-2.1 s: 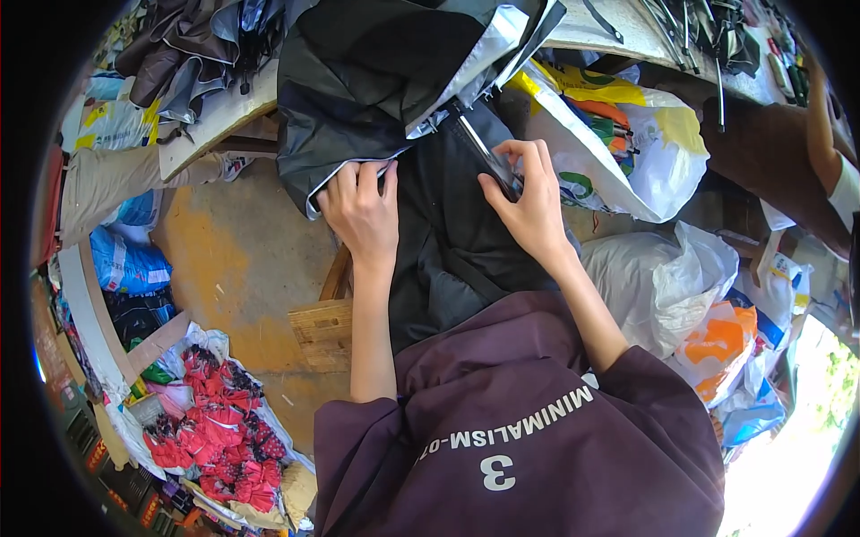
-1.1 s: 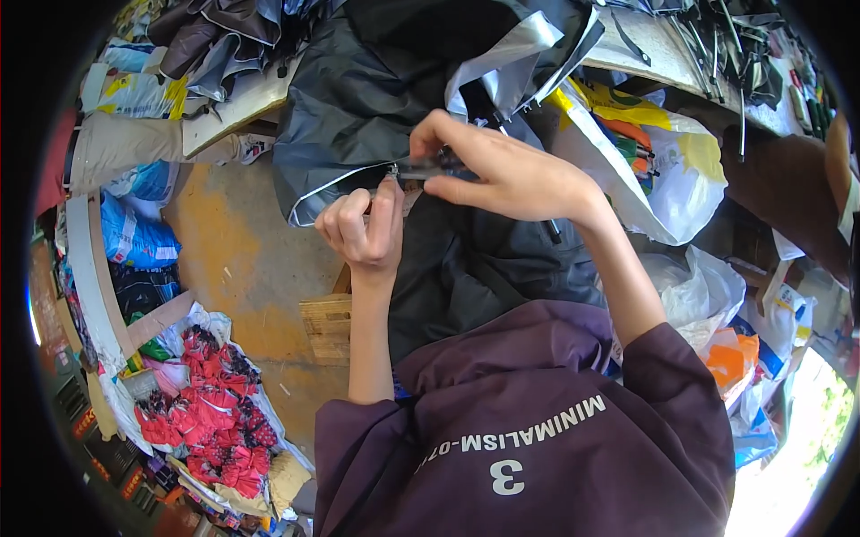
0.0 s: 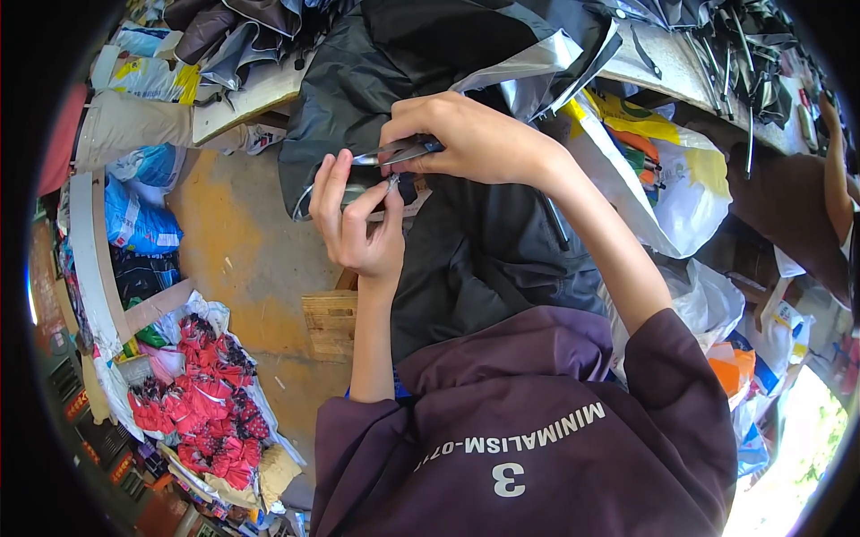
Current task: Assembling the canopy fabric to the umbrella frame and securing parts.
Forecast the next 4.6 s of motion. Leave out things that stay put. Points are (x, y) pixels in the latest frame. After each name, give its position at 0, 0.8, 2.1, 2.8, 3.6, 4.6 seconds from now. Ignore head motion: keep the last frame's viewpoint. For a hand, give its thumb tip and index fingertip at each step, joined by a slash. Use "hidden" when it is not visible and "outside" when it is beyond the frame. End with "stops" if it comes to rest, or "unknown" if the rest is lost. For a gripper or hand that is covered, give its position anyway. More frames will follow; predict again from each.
black folding umbrella with silver lining: (437, 64) (433, 66) (416, 56) (415, 47) (431, 77) (443, 82)
thread snips with blue handle: (399, 152) (398, 146) (400, 156) (396, 159) (566, 202) (578, 212)
left hand: (389, 183)/(387, 186) (388, 183)/(369, 183) (389, 180)/(374, 181) (389, 182)/(374, 184) (369, 178)/(352, 182) (466, 205)/(472, 193)
right hand: (408, 164)/(394, 151) (389, 167)/(380, 154) (409, 162)/(411, 146) (416, 162)/(407, 149) (547, 206)/(547, 177) (547, 211)/(542, 193)

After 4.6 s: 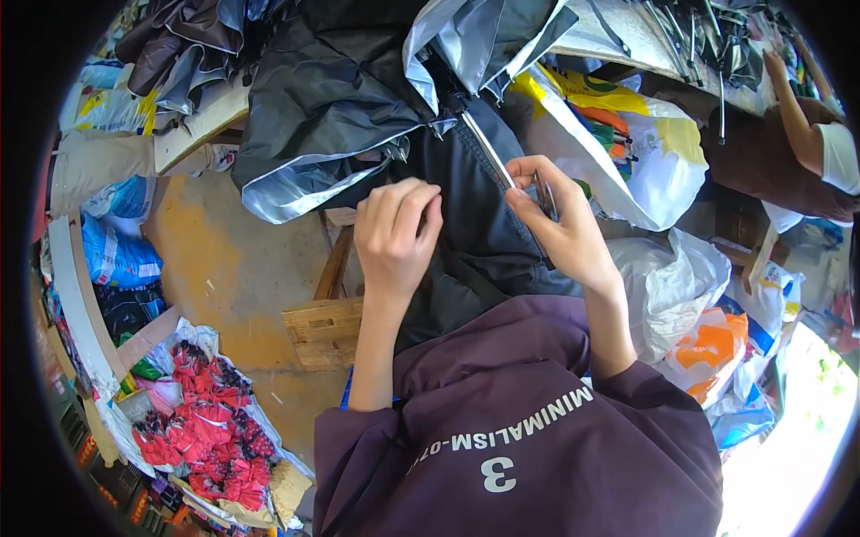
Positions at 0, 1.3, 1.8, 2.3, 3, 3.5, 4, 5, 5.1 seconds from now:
black folding umbrella with silver lining: (390, 78) (408, 81) (405, 81) (407, 81) (409, 75) (409, 70) (446, 30) outside outside
thread snips with blue handle: (544, 196) (481, 191) (438, 173) (437, 171) (541, 202) (539, 200) (542, 204) hidden hidden
left hand: (427, 202)/(431, 189) (401, 157)/(397, 157) (395, 164)/(396, 159) (395, 163)/(395, 159) (397, 153)/(394, 147) (420, 157)/(418, 149) (436, 207)/(435, 193) (360, 264)/(341, 245) (358, 267)/(341, 249)
right hand: (512, 199)/(504, 181) (478, 202)/(484, 173) (426, 183)/(431, 173) (428, 183)/(432, 174) (515, 197)/(517, 186) (504, 202)/(499, 197) (513, 200)/(508, 184) outside/(664, 2) outside/(659, 2)

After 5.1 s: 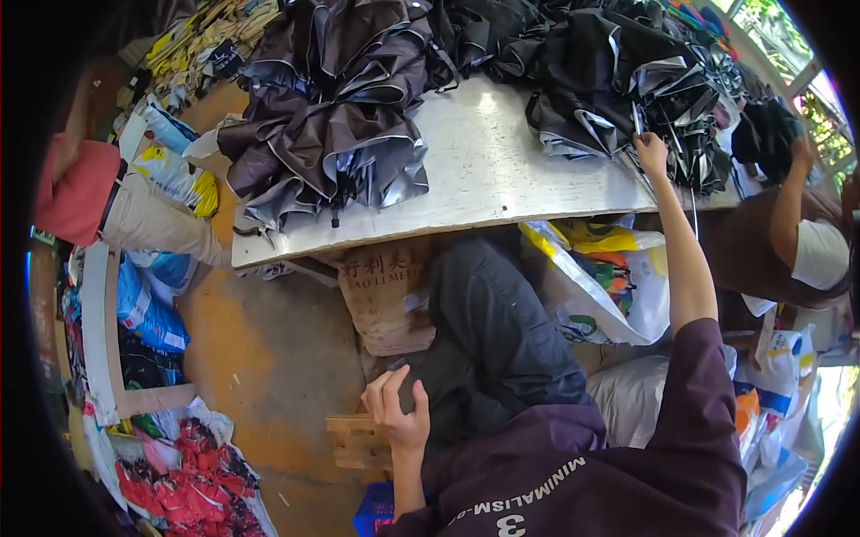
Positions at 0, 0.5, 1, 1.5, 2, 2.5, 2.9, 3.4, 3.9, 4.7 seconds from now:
black folding umbrella with silver lining: (486, 30) (486, 30) (483, 39) (487, 1) outside (495, 205) (506, 223) (510, 229) (524, 214) (530, 219)
thread snips with blue handle: hidden hidden hidden hidden (511, 84) (516, 277) (518, 288) (517, 285) (542, 284) (554, 286)
left hand: (416, 384)/(406, 369) (420, 379)/(409, 362) (396, 370)/(386, 354) (402, 364)/(392, 351) (419, 349)/(410, 327) (472, 312)/(465, 293) (497, 293)/(486, 282) (496, 305)/(487, 298) (412, 351)/(441, 304) (410, 378)/(451, 314)
right hand: (630, 134)/(638, 137) (536, 103)/(537, 94) (457, 84)/(472, 84) (470, 33)/(474, 44) (487, 57)/(477, 70) (491, 265)/(478, 272) (500, 278)/(493, 291) (497, 274)/(484, 283) (523, 272)/(522, 279) (534, 279)/(535, 288)

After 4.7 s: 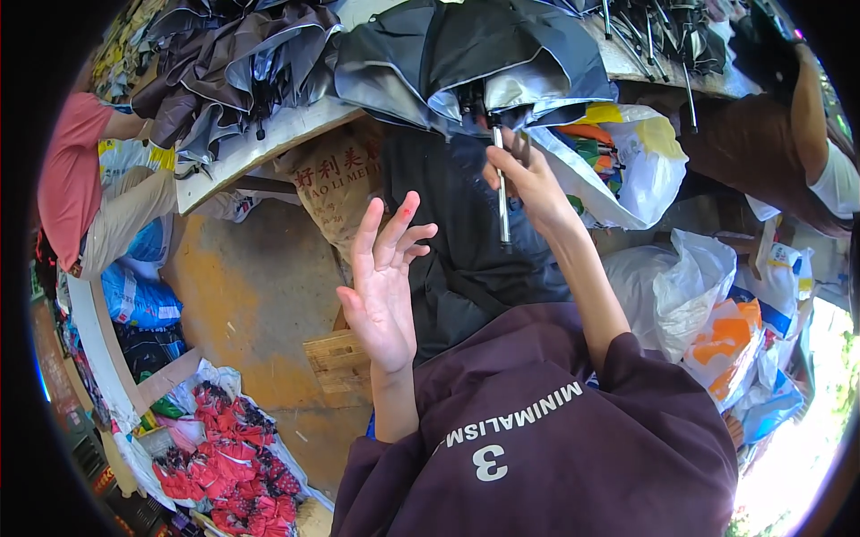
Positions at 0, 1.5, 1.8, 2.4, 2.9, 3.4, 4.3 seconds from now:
black folding umbrella with silver lining: (468, 64) (435, 105) (428, 111) (429, 115) (423, 107) (427, 114) (428, 120)
thread snips with blue handle: (520, 154) (492, 201) (488, 199) (442, 188) (432, 182) (453, 178) (444, 208)
left hand: (330, 286)/(381, 197) (408, 192)/(418, 173) (390, 200)/(391, 190) (391, 199)/(386, 196) (397, 198)/(390, 199) (404, 203)/(397, 202) (402, 219)/(394, 215)
right hand: (493, 147)/(497, 158) (489, 207)/(477, 155) (486, 207)/(479, 159) (433, 202)/(430, 174) (424, 195)/(420, 175) (420, 194)/(421, 188) (438, 219)/(435, 194)

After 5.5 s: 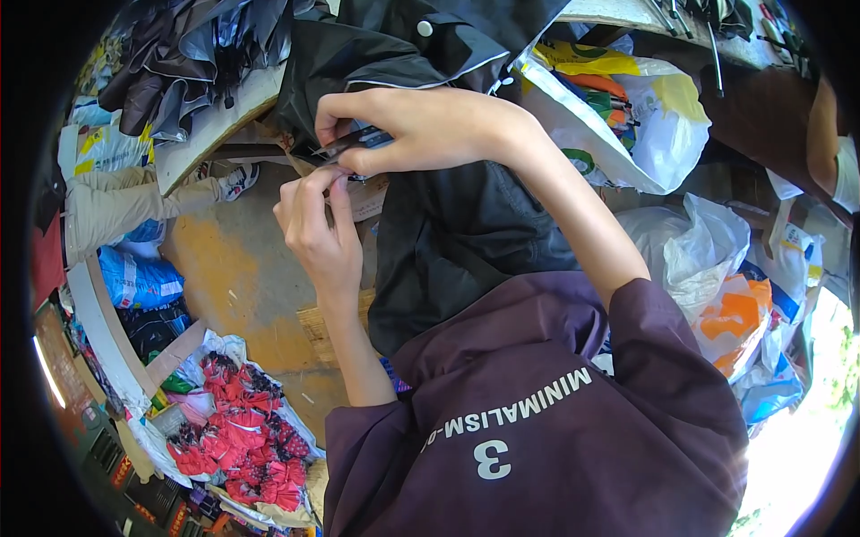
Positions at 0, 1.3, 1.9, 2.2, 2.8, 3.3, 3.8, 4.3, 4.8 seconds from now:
black folding umbrella with silver lining: (410, 54) (407, 62) (398, 68) (402, 67) stops
thread snips with blue handle: (352, 142) (388, 153) (393, 159) (395, 156) (399, 156) (402, 147) (402, 145) (418, 140) (414, 147)
left hand: (345, 180)/(341, 170) (346, 173)/(344, 165) (323, 180)/(324, 176) (300, 204)/(298, 198) (316, 190)/(333, 152) (307, 192)/(312, 148) (298, 208)/(310, 145) (341, 188)/(335, 133) (370, 185)/(328, 157)
right hand: (357, 161)/(348, 142) (396, 168)/(386, 155) (395, 178)/(380, 164) (394, 184)/(380, 165) (397, 188)/(405, 151) (395, 181)/(367, 164) (384, 179)/(370, 165) (390, 175)/(375, 166) (388, 175)/(375, 157)

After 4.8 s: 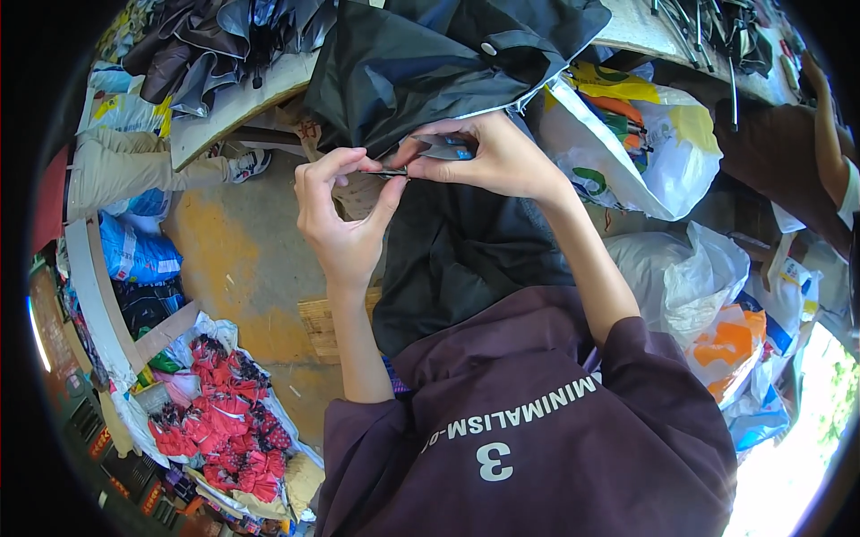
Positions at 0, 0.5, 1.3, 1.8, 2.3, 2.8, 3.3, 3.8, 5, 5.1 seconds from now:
black folding umbrella with silver lining: (443, 64) (440, 65) (439, 63) (439, 65) (441, 63) (442, 74) (445, 71) (447, 61) (431, 81) hidden
thread snips with blue handle: (445, 149) (440, 143) (442, 140) (448, 142) (447, 149) (549, 175) (456, 236) (555, 199) (445, 179) (439, 175)
left hand: (396, 182)/(359, 149) (394, 176)/(343, 154) (395, 172)/(337, 149) (391, 171)/(339, 147) (382, 170)/(334, 153) (365, 169)/(321, 155) (363, 168)/(326, 152) (412, 162)/(415, 144) (403, 177)/(398, 176) unknown
right hand: (417, 174)/(405, 155) (410, 157)/(402, 147) (405, 155)/(404, 149) (408, 159)/(406, 148) (416, 172)/(411, 153) (533, 182)/(538, 154) (467, 228)/(449, 196) (525, 197)/(530, 188) (435, 190)/(435, 168) (428, 188)/(427, 169)

